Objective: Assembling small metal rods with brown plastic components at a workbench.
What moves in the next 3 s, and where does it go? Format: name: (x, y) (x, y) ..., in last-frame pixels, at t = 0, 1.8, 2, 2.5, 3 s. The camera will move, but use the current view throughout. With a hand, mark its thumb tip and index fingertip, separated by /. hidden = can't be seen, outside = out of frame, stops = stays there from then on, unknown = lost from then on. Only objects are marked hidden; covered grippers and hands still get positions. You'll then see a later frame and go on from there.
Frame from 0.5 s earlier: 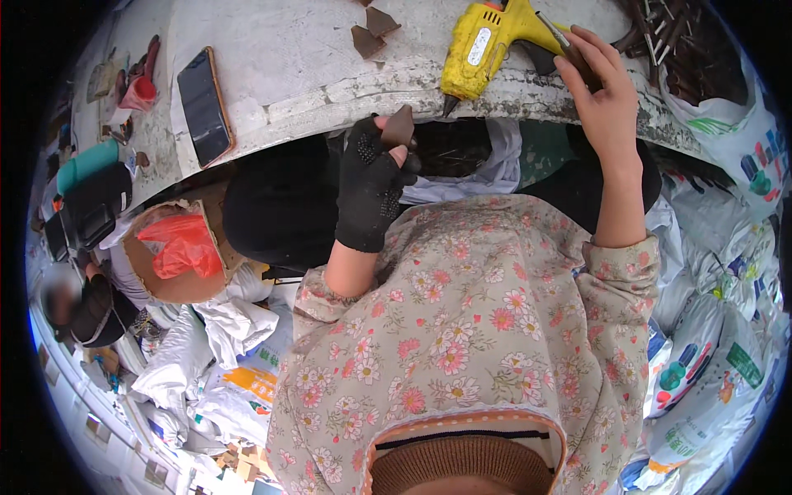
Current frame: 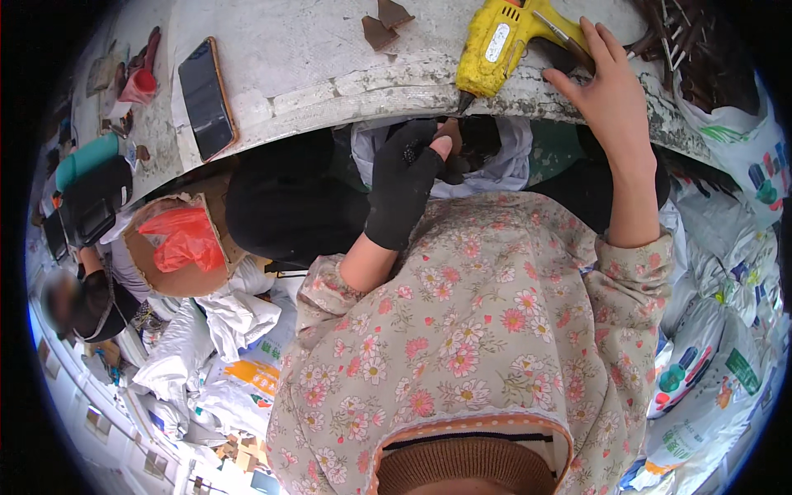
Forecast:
brown-sleeved metal rod: (569, 45) (465, 180) hidden hidden hidden
brown plastic piece: (377, 33) (377, 33) (377, 33) (388, 90) (437, 134)
left hand: (442, 139)/(447, 131) (430, 180)/(427, 174) (411, 99)/(403, 80) (387, 102)/(387, 77) (435, 142)/(430, 123)
right hand: (552, 68)/(580, 19) (477, 193)/(461, 171) (450, 157)/(443, 146) (619, 6)/(623, 2) (609, 28)/(614, 1)

